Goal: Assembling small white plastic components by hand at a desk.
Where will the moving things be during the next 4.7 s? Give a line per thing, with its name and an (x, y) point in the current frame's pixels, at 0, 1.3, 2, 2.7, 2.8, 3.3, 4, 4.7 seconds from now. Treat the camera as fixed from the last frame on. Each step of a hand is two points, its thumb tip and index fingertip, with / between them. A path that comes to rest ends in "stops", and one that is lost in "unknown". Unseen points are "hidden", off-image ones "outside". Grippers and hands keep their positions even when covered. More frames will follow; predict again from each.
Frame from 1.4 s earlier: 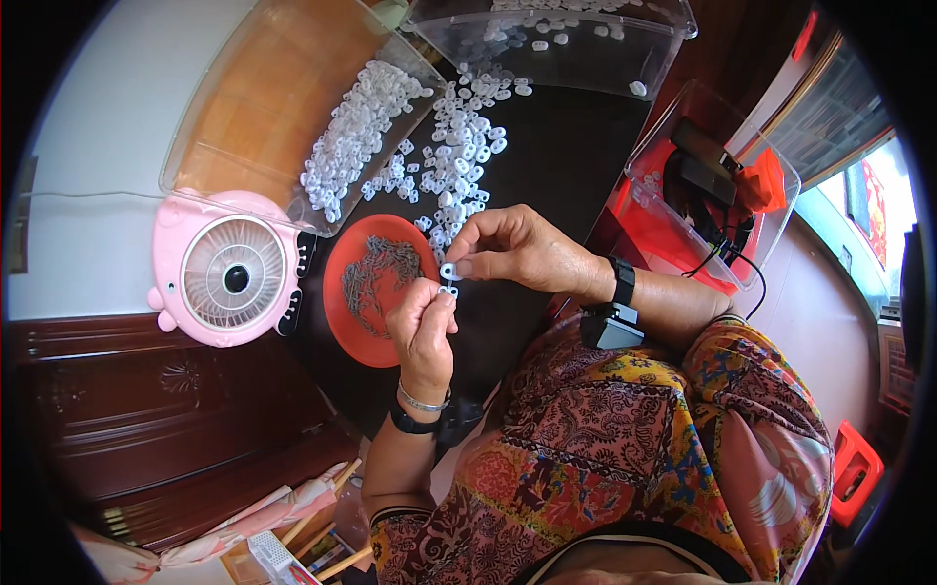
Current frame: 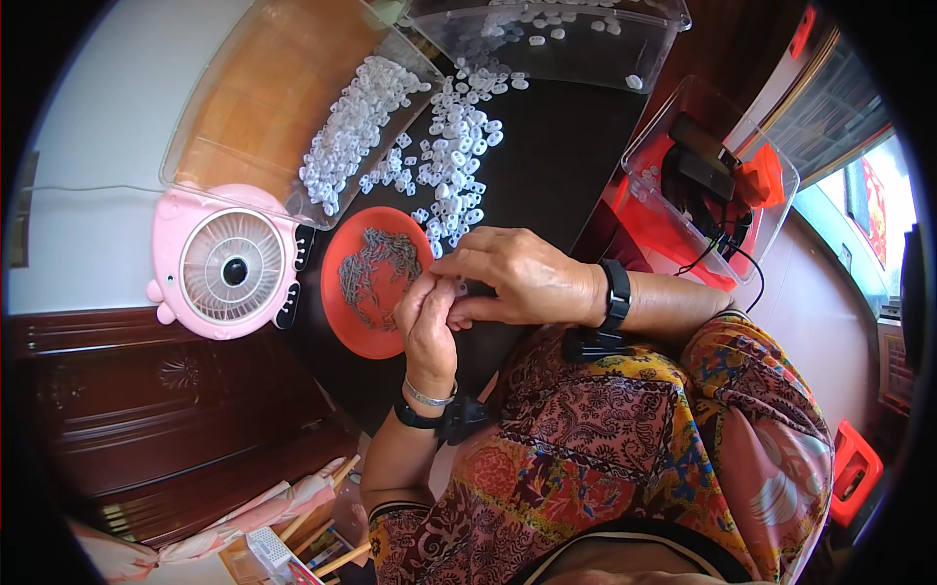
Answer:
white plastic two-hole insert: hidden hidden hidden hidden (460, 183) (411, 264) (405, 264) (394, 268)
left hand: (437, 276)/(458, 278) (418, 279)/(439, 281) (429, 276)/(449, 282) (435, 274)/(452, 280) (436, 274)/(453, 278) (408, 268)/(431, 265) (403, 267)/(423, 273) (385, 266)/(403, 272)
right hand: (462, 311)/(441, 274) (433, 52)/(428, 38) (475, 175)/(480, 172) (477, 185)/(477, 181) (468, 185)/(459, 183) (413, 267)/(410, 262) (415, 265)/(416, 263) (415, 270)/(409, 259)

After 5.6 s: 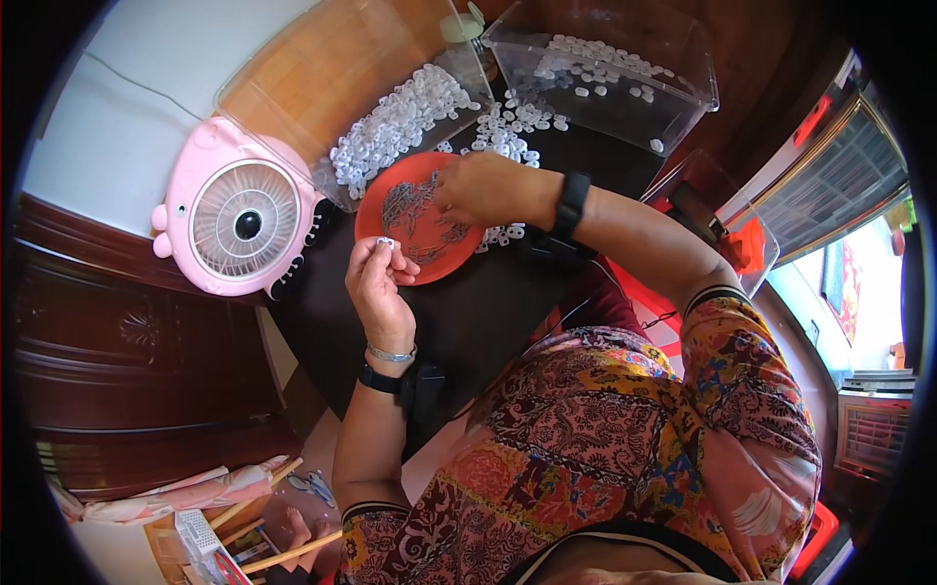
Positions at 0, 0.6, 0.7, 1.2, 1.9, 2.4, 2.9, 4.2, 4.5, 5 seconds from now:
white plastic two-hole insert: (385, 243) (393, 240) (397, 239) (433, 255) (467, 274) (470, 276) (473, 277) (464, 268) (447, 257) (478, 274)
small metal spring: hidden hidden hidden (435, 239) (470, 267) (473, 270) (475, 273) hidden hidden hidden
left hand: (381, 243)/(391, 245) (387, 240)/(401, 243) (389, 239)/(403, 244) (429, 254)/(441, 267) (465, 275)/(467, 289) (468, 279)/(469, 290) (470, 280)/(472, 291) (459, 268)/(465, 281) (444, 259)/(441, 267) (474, 278)/(473, 277)
right hand: (451, 218)/(450, 210) (445, 212)/(442, 208) (430, 208)/(433, 202) (445, 235)/(450, 233) (486, 270)/(487, 263) (489, 274)/(492, 267) unknown

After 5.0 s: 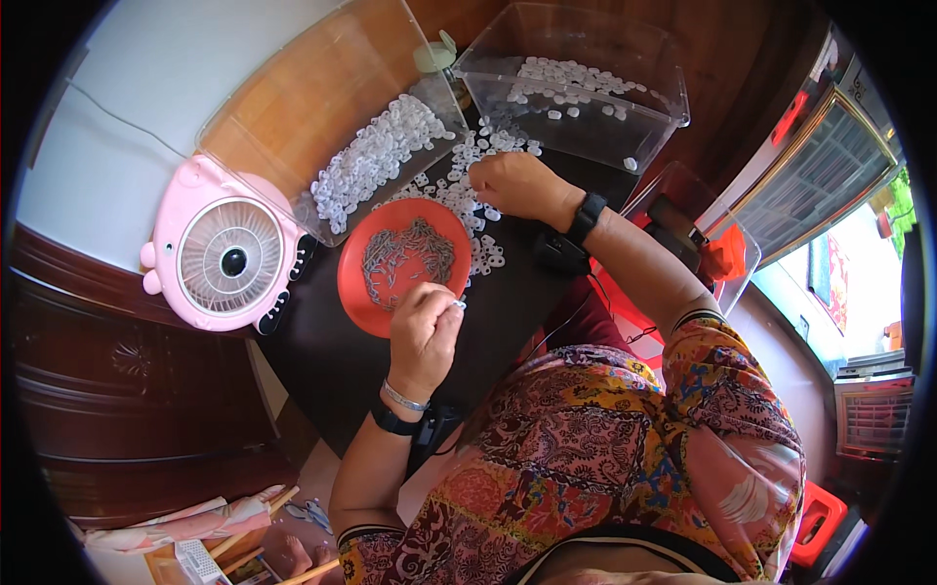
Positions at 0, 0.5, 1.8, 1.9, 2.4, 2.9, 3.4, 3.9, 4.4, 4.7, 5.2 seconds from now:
white plastic oval cap: hidden (480, 247) (460, 289) (462, 276) (459, 287) (459, 291) (458, 299) (460, 293) (453, 304) (455, 310) (460, 290)
left hand: (454, 308)/(454, 306) (449, 309)/(447, 308) (444, 305)/(456, 316) (452, 304)/(456, 320) (453, 308)/(453, 328) stops
right hand: (483, 195)/(480, 184) (489, 237)/(477, 235) (467, 288)/(459, 279) (470, 277)/(461, 267) (469, 290)/(459, 282) (469, 296)/(457, 285) (469, 310)/(454, 293) (469, 296)/(456, 287) (465, 310)/(454, 302) (465, 317)/(453, 307) (466, 286)/(457, 284)

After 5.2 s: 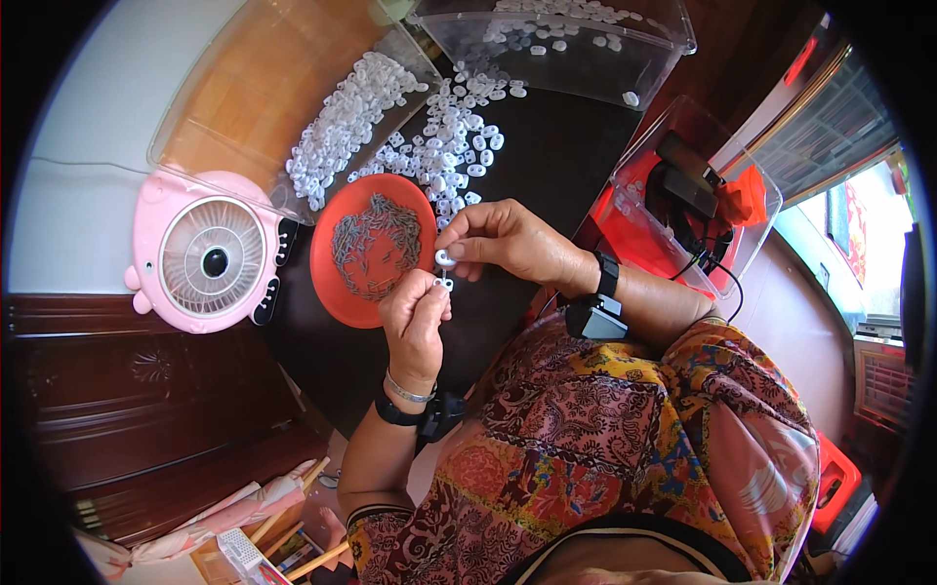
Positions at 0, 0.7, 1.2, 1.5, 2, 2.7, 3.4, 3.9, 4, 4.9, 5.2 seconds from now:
white plastic oval cap: (445, 259) (444, 262) (443, 263) (442, 274) (446, 262) (442, 265) (441, 270) (441, 270) (441, 268) (449, 281) (449, 283)
right hand: (450, 254)/(441, 252) (453, 253)/(442, 253) (452, 257)/(443, 256) (451, 269)/(442, 268) (452, 255)/(445, 257) (450, 262)/(444, 262) (452, 269)/(443, 266) (451, 279)/(441, 267) (451, 288)/(440, 269) (451, 306)/(437, 271) (450, 304)/(440, 276)

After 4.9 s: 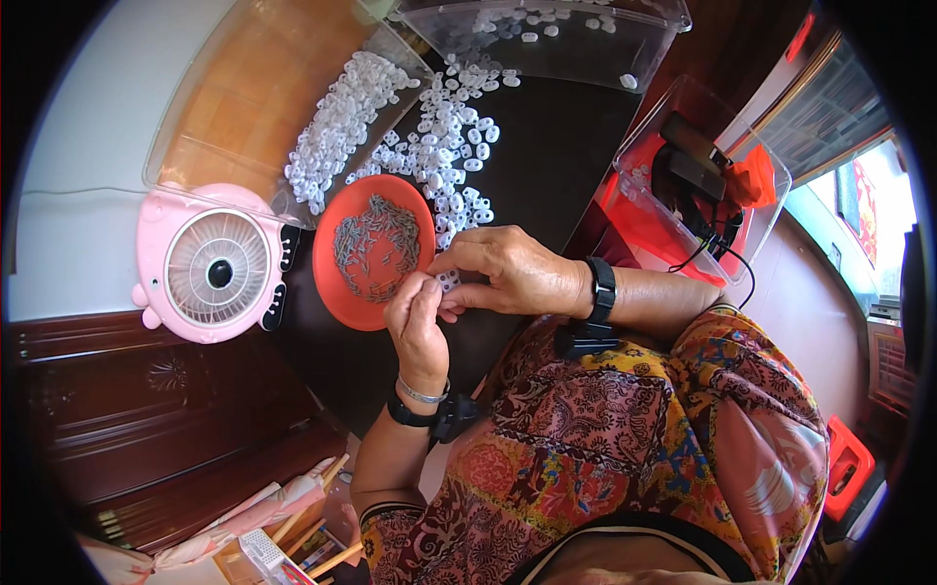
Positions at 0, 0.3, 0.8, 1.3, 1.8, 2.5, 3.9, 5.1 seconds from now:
white plastic two-hole insert: (444, 282) (444, 284) (442, 283) hidden hidden (423, 278) hidden hidden
white plastic oval cap: (449, 281) (450, 283) (448, 281) hidden hidden (428, 275) hidden hidden
left hand: (430, 280)/(445, 293) (432, 283)/(446, 296) (427, 273)/(447, 283) (426, 272)/(451, 286) (421, 264)/(443, 266) (408, 274)/(429, 287) (407, 274)/(427, 280) (419, 422)/(386, 401)
right hand: (453, 306)/(436, 271) (452, 304)/(440, 277) (456, 301)/(437, 273) (452, 293)/(439, 278) (447, 282)/(419, 260) (437, 295)/(415, 265) (447, 124)/(425, 99) (693, 135)/(685, 126)

